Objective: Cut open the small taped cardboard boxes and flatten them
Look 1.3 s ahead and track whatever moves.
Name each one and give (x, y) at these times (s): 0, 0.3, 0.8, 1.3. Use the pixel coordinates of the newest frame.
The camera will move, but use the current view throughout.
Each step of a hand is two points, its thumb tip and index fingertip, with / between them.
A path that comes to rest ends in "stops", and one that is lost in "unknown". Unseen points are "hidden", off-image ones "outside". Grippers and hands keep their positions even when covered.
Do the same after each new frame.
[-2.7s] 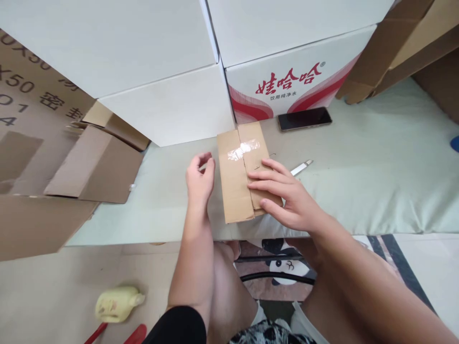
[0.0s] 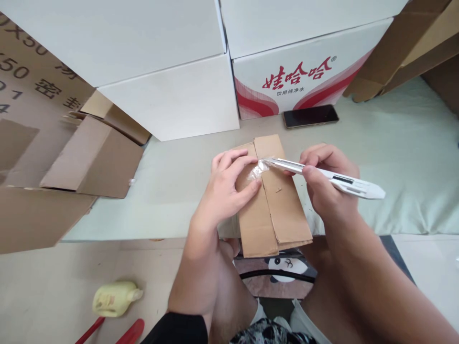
white utility knife: (330, 179) (327, 179) (316, 187) (299, 198)
right hand: (301, 166)/(306, 172) (297, 168)/(299, 171) (291, 178)/(296, 179) (281, 183)/(288, 190)

